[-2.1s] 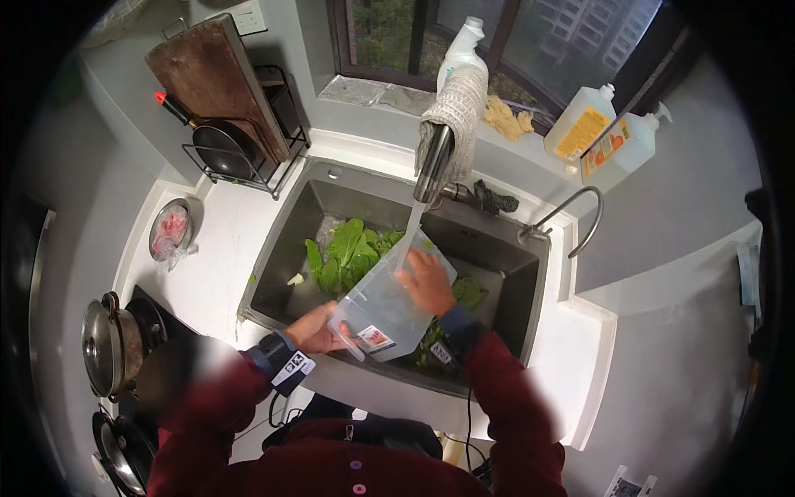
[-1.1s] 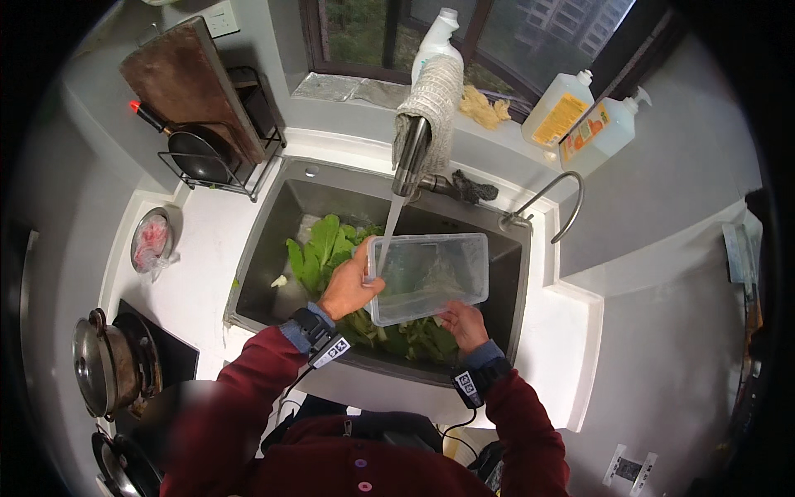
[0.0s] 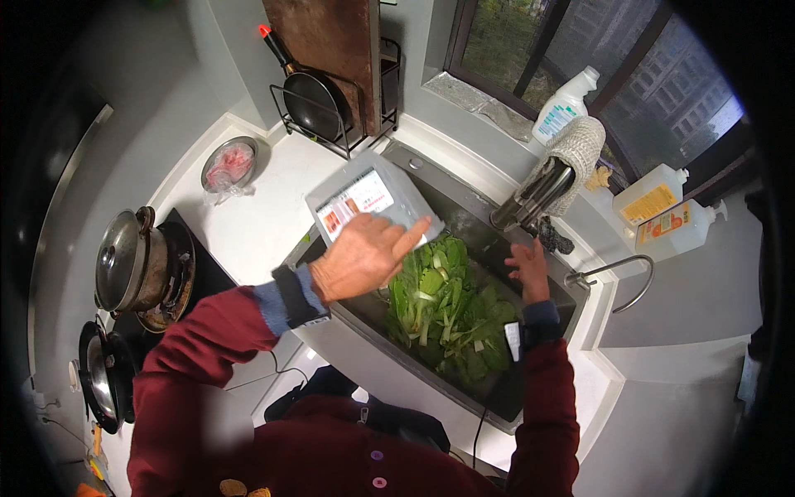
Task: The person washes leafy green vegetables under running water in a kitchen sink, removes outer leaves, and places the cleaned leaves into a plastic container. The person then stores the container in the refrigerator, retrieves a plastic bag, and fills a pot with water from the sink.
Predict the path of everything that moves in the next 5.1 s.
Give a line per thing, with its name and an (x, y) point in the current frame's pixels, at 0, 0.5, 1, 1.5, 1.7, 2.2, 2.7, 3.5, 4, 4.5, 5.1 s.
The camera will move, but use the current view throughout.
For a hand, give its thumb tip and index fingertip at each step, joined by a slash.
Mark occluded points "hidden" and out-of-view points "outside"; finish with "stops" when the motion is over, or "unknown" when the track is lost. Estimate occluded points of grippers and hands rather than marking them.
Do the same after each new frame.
clear plastic container: (373, 209) (328, 165) (223, 201) (236, 200) (283, 203) (406, 297) outside outside outside outside outside
left hand: (393, 261)/(429, 216) (312, 191)/(338, 136) (160, 245)/(153, 224) (153, 236)/(155, 214) (190, 213)/(204, 196) (306, 254)/(327, 227) outside outside outside outside outside
right hand: (515, 245)/(528, 239) (423, 311)/(426, 302) (316, 253)/(318, 241) (317, 249)/(318, 248) (422, 326)/(424, 318) outside outside outside outside stops

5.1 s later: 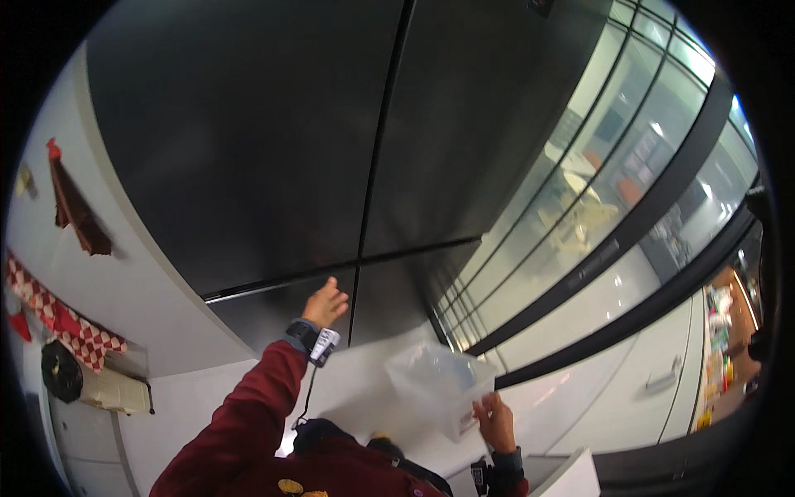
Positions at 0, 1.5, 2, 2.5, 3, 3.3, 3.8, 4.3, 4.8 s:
clear plastic container: (441, 388) (419, 277) (347, 263) (376, 274) (479, 345) (502, 368) (473, 405) (450, 423) (339, 323)
dark refrigerator door, left-hinged: (248, 143) (66, 249) (51, 260) (83, 272) stops
dark refrigerator door with control panel: (478, 130) (478, 130) (478, 130) (478, 130) (478, 130) (475, 107) (527, 126) (593, 159) (593, 106)
left hand: (330, 278)/(335, 287) (215, 437)/(208, 420) (167, 441)/(159, 435) (264, 442)/(273, 445) (376, 212)/(345, 192) (394, 192)/(373, 171) (476, 284)/(438, 243) (529, 328)/(509, 286) (323, 402)/(308, 374)
right hand: (475, 403)/(483, 403) (515, 302)/(512, 295) (435, 264)/(433, 264) (453, 285)/(455, 285) (539, 366)/(552, 369) (550, 393)/(559, 397) (517, 422)/(528, 412) (479, 427)/(492, 423) (401, 360)/(420, 349)

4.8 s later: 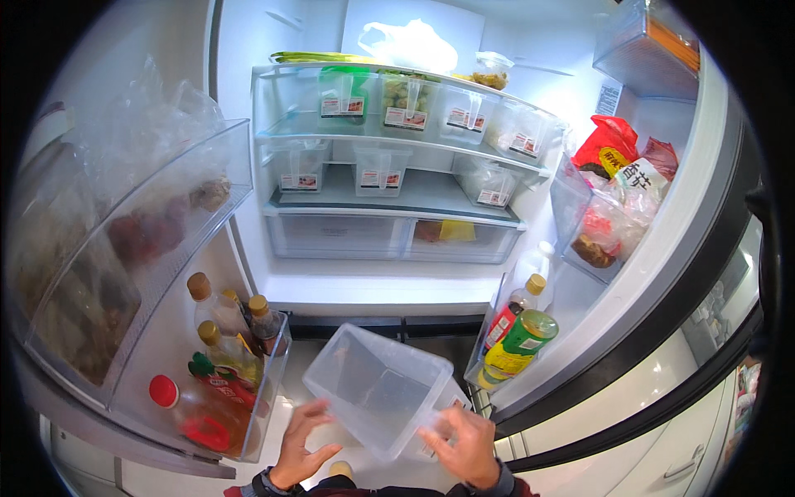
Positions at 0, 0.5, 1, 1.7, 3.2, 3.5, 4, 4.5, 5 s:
clear plastic container: (379, 389) (451, 244) (461, 201) (438, 178) stops
dark refrigerator door, left-hinged: (137, 255) (137, 255) (137, 255) (137, 255) (170, 261) (147, 262) (123, 240) (122, 213) (122, 213)
dark refrigerator door with control panel: (621, 236) (621, 236) (621, 236) (621, 236) (615, 230) (621, 225) (640, 221) stops
left hand: (348, 450)/(341, 425) (314, 453)/(313, 442) (267, 486)/(265, 475) outside/(191, 496) (276, 478)/(241, 452) (235, 466)/(214, 445) (162, 448)/(169, 442) (182, 486)/(192, 483) (200, 496)/(209, 493)
right hand: (427, 430)/(445, 423) (484, 300)/(497, 317) (475, 204)/(484, 219) (427, 185)/(448, 183) (601, 371)/(627, 345) (610, 373)/(629, 355) (490, 296)/(510, 277) (404, 57)/(439, 26) (423, 33)/(429, 33)

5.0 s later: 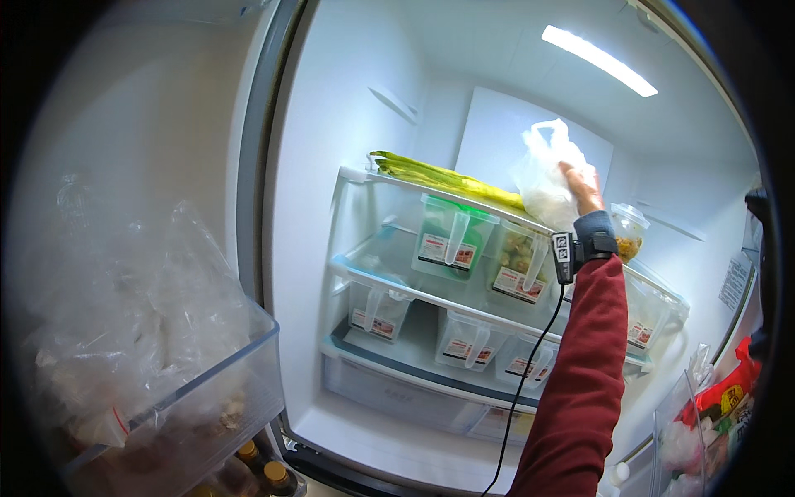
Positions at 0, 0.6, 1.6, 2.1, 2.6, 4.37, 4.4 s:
dark refrigerator door, left-hinged: (137, 286) (137, 286) (137, 286) (137, 286) (165, 366) (389, 346) (378, 347)
dark refrigerator door with control panel: (714, 416) (714, 416) (714, 416) (714, 416) (714, 429) (654, 461) (654, 461)
white plastic bag of food: (553, 176) (533, 179) (605, 204) outside hidden outside outside
left hand: outside outside outside (110, 488)/(112, 472) outside (451, 490)/(435, 487) (452, 493)/(437, 488)
right hand: (558, 164)/(563, 165) (542, 189)/(564, 167) (660, 180)/(643, 166) outside unknown

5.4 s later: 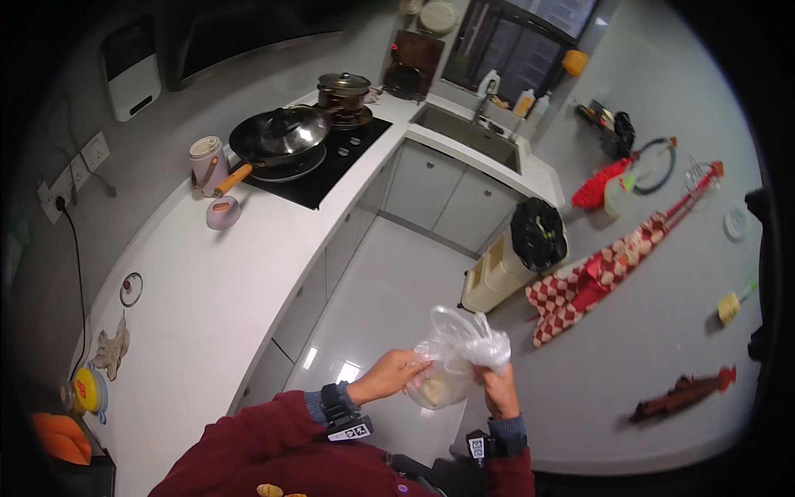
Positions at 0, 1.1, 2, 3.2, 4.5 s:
white plastic bag of food: (453, 357) (391, 170) (385, 95) (401, 89) (401, 89)
left hand: (427, 368)/(431, 367) (397, 181)/(395, 179) (386, 95)/(383, 97) (407, 117)/(403, 119) (321, 90)/(308, 104)
right hand: (475, 370)/(473, 355) (434, 173)/(430, 164) (483, 139)/(482, 138) (445, 114)/(441, 112) (350, 89)/(350, 93)

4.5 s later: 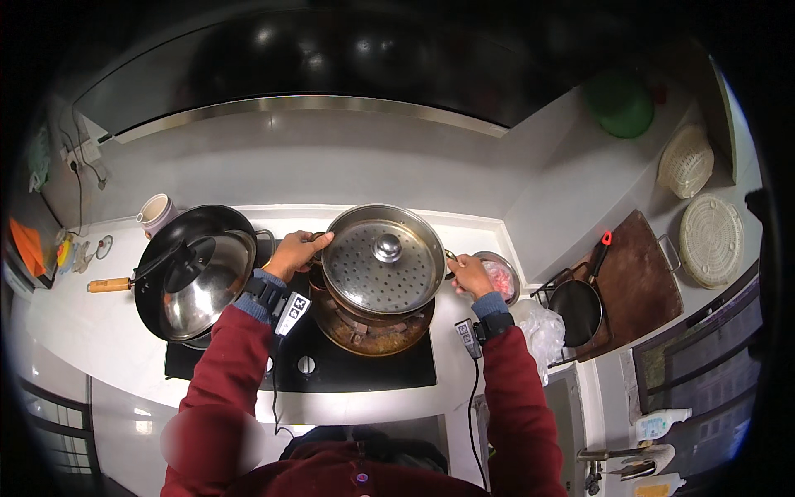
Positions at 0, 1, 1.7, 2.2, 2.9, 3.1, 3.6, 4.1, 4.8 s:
steel steamer tier with glass lid: (383, 258) (484, 336) (462, 374) stops
stained two-handled metal pot: (373, 317) (373, 317) (373, 317) (373, 317) (388, 256) (429, 300) (519, 464) (538, 492) (530, 487)
left hand: (332, 235)/(316, 239) (423, 333)/(409, 307) (427, 365)/(413, 349) (357, 350)/(362, 351) (327, 352)/(333, 352) (343, 358)/(350, 357) (485, 447)/(478, 438) (511, 478)/(500, 479) (517, 470)/(506, 471)
right hand: (446, 261)/(450, 266) (544, 328)/(535, 330) (511, 381)/(509, 374) (491, 373)/(489, 365) (440, 284)/(439, 294) (478, 330)/(474, 338) outside outside (588, 473)/(592, 469)

